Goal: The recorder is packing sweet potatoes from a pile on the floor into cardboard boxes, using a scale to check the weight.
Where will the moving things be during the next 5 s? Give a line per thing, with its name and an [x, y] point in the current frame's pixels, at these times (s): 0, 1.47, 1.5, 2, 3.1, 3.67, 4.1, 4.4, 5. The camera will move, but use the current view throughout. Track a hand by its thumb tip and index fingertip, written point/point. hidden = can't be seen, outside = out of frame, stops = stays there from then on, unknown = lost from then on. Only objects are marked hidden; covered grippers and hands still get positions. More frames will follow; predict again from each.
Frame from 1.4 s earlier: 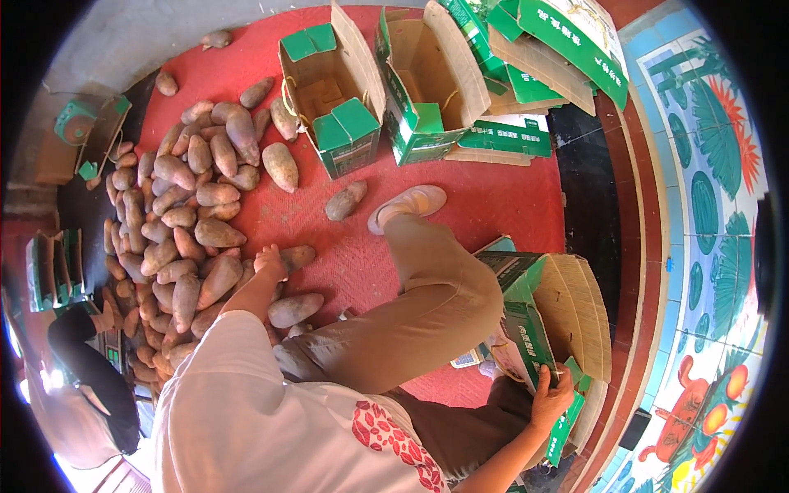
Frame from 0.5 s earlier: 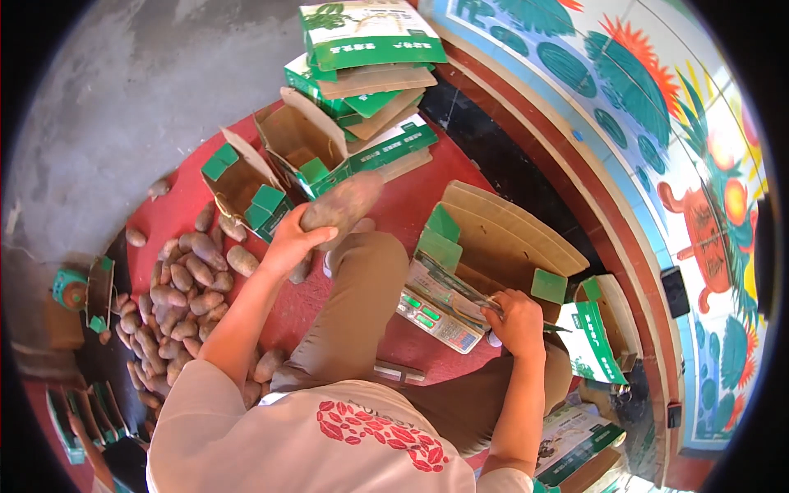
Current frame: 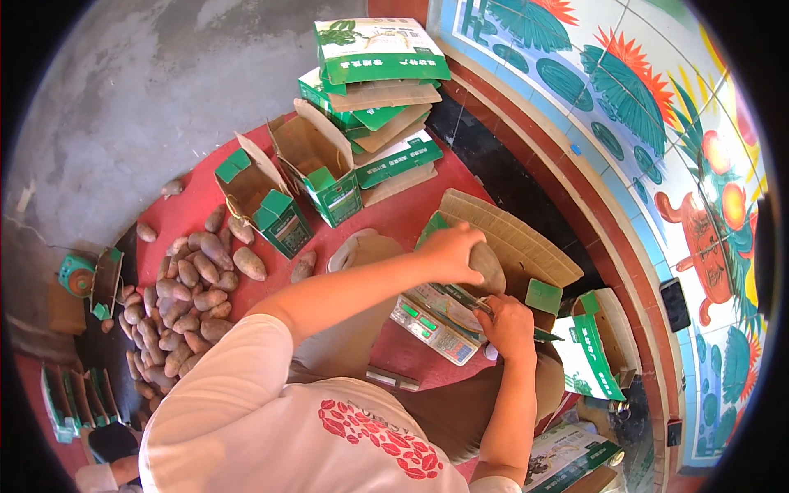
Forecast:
sweet potato: [303, 266] [313, 275] [313, 274] [322, 280] [472, 253] hidden hidden hidden hidden
large sweet potato: [281, 342] [281, 342] [281, 342] [281, 342] [281, 342] [281, 342] [281, 342] [281, 342] [298, 350]
left hand: [480, 281]/[483, 243] [316, 291]/[300, 278] [316, 290]/[298, 277] [325, 294]/[302, 285] [462, 269]/[462, 235] [432, 262]/[439, 234] [282, 320]/[278, 313] [284, 367]/[280, 355] [318, 379]/[326, 357]
right hand: [481, 315]/[489, 308] [493, 318]/[506, 310] [491, 317]/[505, 310] [482, 316]/[503, 310] [483, 322]/[494, 314] [492, 319]/[500, 314] [497, 316]/[505, 309] [502, 315]/[510, 309] [505, 315]/[518, 306]

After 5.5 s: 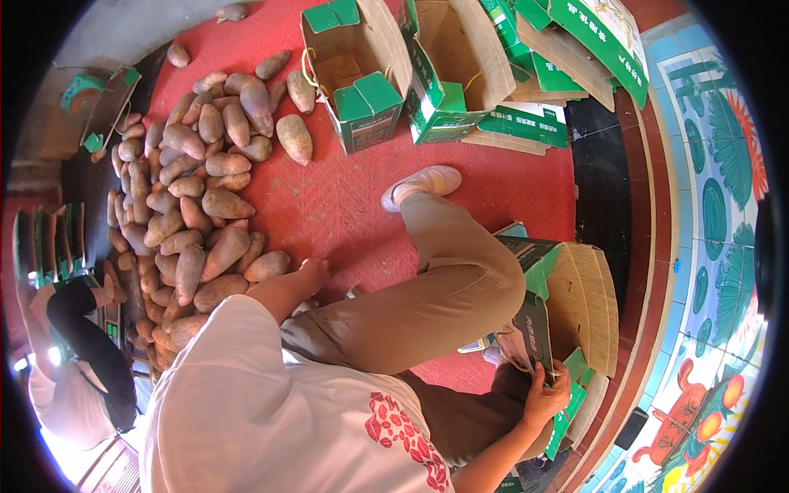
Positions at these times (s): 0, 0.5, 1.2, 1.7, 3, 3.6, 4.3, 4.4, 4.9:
large sweet potato: hidden hidden [441, 149] [564, 329] [542, 306] stops
large sweet potato: [221, 292] [221, 292] [221, 292] [221, 292] [221, 292] [221, 292] [252, 242] [252, 242] [249, 233]
left hand: [313, 288]/[327, 279] [295, 289]/[297, 280] [410, 180]/[405, 133] [554, 337]/[577, 313] [262, 263]/[265, 241] [237, 251]/[244, 220] [245, 257]/[253, 227] [245, 261]/[253, 229] [254, 234]/[253, 199]
right hand: [543, 363]/[555, 364] [536, 363]/[551, 356] [525, 371]/[534, 370] [525, 370]/[535, 369] [554, 381]/[563, 382] [587, 403]/[582, 402] [579, 398]/[578, 400] stops

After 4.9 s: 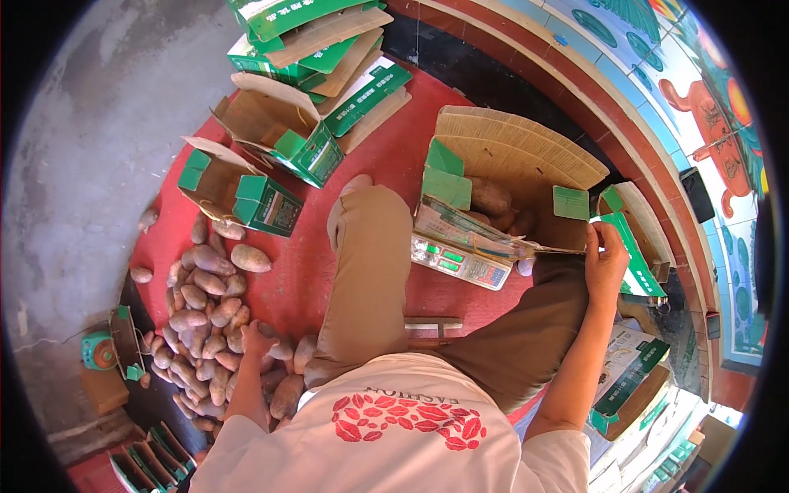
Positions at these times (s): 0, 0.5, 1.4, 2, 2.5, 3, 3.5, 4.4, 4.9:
large sweet potato: [276, 346] [269, 195] [503, 215] stops
sweet potato: [304, 352] [304, 352] [304, 352] [304, 352] [303, 346] [312, 346] [301, 360] [331, 315] [331, 315]
left hand: [279, 344]/[260, 323] [261, 216]/[227, 190] [501, 193]/[502, 165] [299, 247]/[296, 239] [309, 353]/[301, 340] [325, 349]/[312, 337] [337, 367]/[335, 345] [290, 364]/[279, 344] [303, 359]/[294, 340]
right hand: [593, 228]/[597, 229] [567, 242]/[571, 241] [560, 237]/[567, 235] [568, 231]/[571, 229] [576, 224]/[580, 222] [579, 222]/[582, 220] [586, 221]/[588, 220] [592, 222]/[593, 219] [594, 223]/[595, 221]

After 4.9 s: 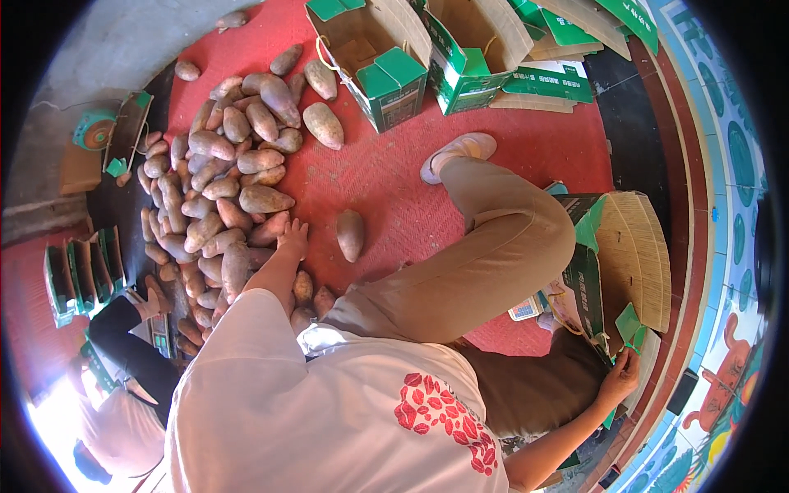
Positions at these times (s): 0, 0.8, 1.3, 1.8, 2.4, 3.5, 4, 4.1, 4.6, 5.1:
slender sweet potato: [306, 241] [320, 242] [395, 221] [380, 220] [511, 136] hidden hidden hidden hidden hidden
left hand: [304, 250]/[306, 225] [325, 246]/[321, 224] [391, 226]/[386, 201] [367, 229]/[372, 206] [447, 129]/[458, 90] [603, 236]/[621, 219] [616, 232]/[623, 214] [617, 235]/[620, 222] [608, 242]/[610, 232] [588, 263]/[599, 249]
right hand: [630, 351]/[630, 349] [629, 350]/[629, 349] [627, 347]/[627, 347] [623, 348]/[625, 348] [622, 350]/[624, 351] [622, 344]/[623, 347] [630, 361]/[631, 363] [636, 369]/[636, 370] [635, 387]/[634, 385] [616, 363]/[618, 364]

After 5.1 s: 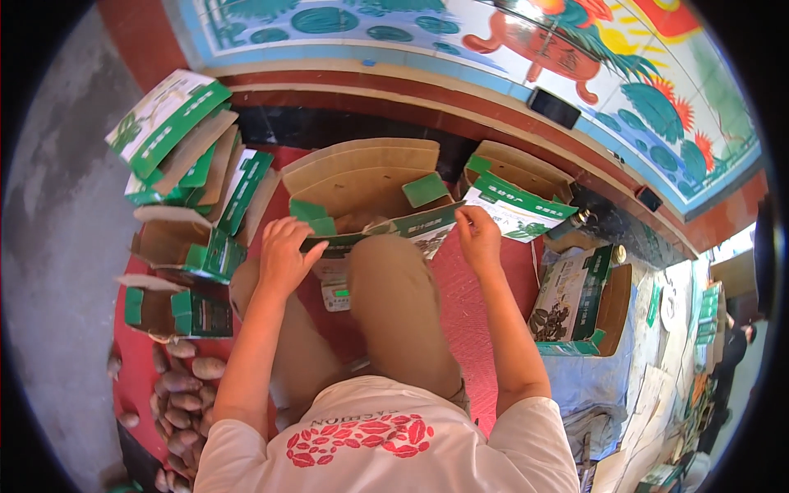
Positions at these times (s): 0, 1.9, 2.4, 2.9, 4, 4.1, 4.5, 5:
green and white cardboard box: [370, 203] [497, 318] [521, 389] stops
green and white cardboard box: [579, 302] [579, 302] [579, 302] [581, 292] [399, 148] [372, 179] [352, 213] [367, 205]
left hand: [323, 246]/[312, 234] [454, 333]/[453, 333] [491, 322]/[491, 316] [318, 235]/[321, 237] [299, 231]/[264, 200] [292, 225]/[252, 203] [324, 254]/[313, 236] [313, 247]/[308, 232]
right hand: [460, 215]/[463, 213] [547, 307]/[552, 311] [595, 337]/[601, 328] [580, 304]/[583, 306] [489, 166]/[489, 156] [443, 178]/[442, 171] [429, 214]/[430, 213] [501, 244]/[502, 230]

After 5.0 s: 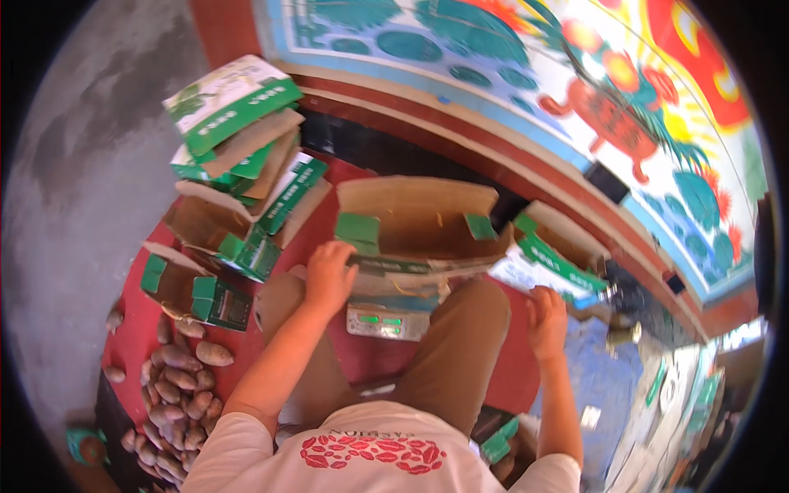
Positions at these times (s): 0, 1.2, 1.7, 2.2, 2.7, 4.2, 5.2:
green and white cardboard box: [505, 444] [536, 454] [552, 471] [545, 476] hidden hidden hidden
green and white cardboard box: [417, 240] [417, 237] [417, 237] [417, 237] [409, 238] [381, 260] [381, 260]
sweet potato: hidden hidden hidden hidden hidden [276, 411] [312, 400]
left hand: [355, 269]/[354, 253] [348, 250]/[350, 227] [343, 255]/[347, 230] [358, 258]/[364, 236] [358, 255]/[363, 251] [246, 341]/[234, 327] [315, 406]/[303, 384]
right hand: [534, 304]/[538, 292] [580, 433]/[581, 434] [602, 468]/[600, 469] [589, 341]/[591, 338] [482, 275]/[479, 250] [444, 265]/[449, 251] [539, 233]/[541, 238]

